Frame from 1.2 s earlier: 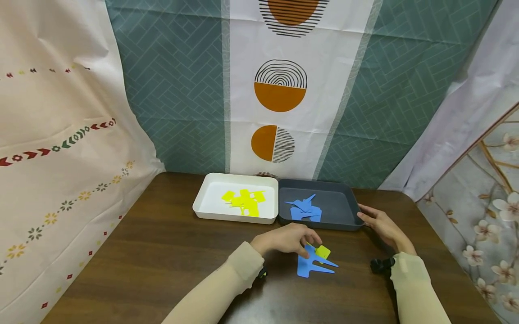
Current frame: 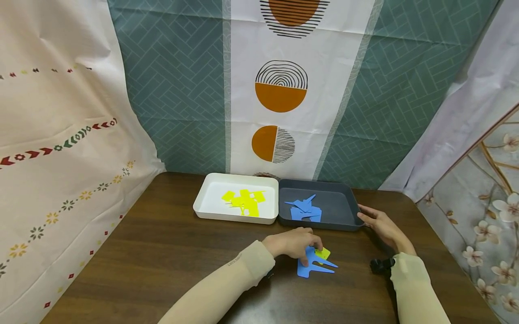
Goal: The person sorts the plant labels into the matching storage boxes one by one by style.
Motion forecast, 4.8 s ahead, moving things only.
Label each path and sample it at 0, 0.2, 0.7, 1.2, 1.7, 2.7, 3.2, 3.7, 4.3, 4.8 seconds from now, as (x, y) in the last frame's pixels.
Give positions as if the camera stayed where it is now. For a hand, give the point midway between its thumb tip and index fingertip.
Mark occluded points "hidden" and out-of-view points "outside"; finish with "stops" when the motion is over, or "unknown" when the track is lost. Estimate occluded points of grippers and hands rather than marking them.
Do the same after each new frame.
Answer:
blue T-shaped plant label: (314, 257) (314, 257) (312, 255) (311, 255) (310, 244) (308, 211) (306, 204) (306, 205) stops
left hand: (312, 260) (313, 259) (311, 259) (312, 250) (310, 237) (309, 201) (306, 194) (307, 196) stops

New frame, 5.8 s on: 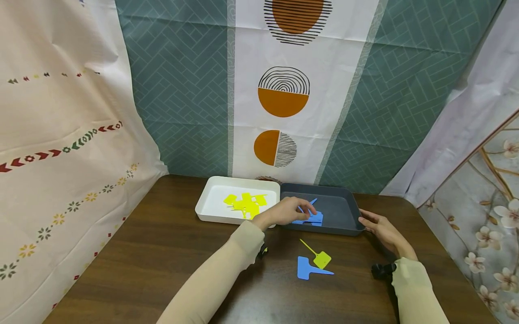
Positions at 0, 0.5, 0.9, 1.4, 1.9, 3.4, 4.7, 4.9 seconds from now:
left hand: (310, 217) (310, 233) (311, 245) (311, 257) (311, 263) (309, 272) (308, 270) (309, 265)

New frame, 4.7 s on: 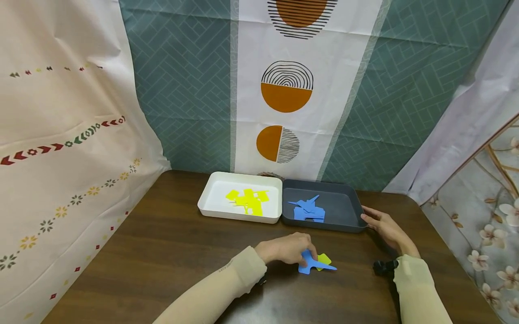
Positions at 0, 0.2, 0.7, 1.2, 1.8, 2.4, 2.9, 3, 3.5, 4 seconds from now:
blue T-shaped plant label: (312, 263) (312, 261) (314, 242) (313, 233) (311, 220) (312, 211) (313, 203) stops
left hand: (309, 266) (310, 261) (310, 241) (310, 232) (308, 219) (308, 210) (310, 201) (310, 201) (310, 199) (307, 197)

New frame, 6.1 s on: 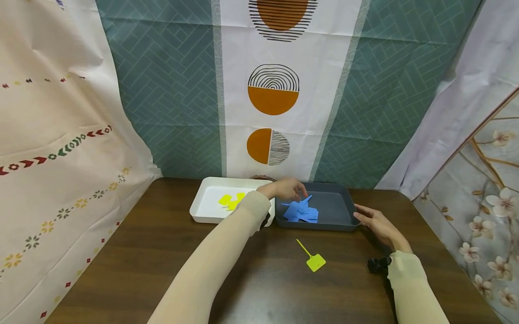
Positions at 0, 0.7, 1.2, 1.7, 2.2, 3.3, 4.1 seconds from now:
left hand: (301, 200) (307, 204) (314, 223) (312, 235) (310, 250) (305, 256) (312, 251)

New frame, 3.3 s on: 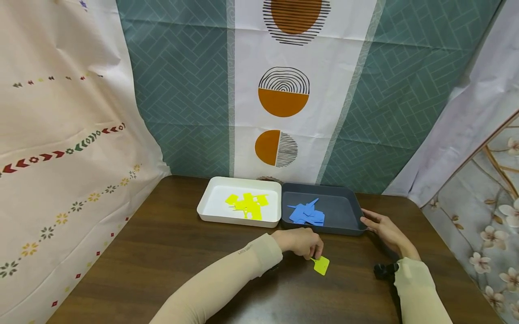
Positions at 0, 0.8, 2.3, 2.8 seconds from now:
yellow plant label with thin stem: (320, 264) (322, 257) (281, 203) (265, 193)
left hand: (310, 259) (318, 254) (277, 199) (260, 189)

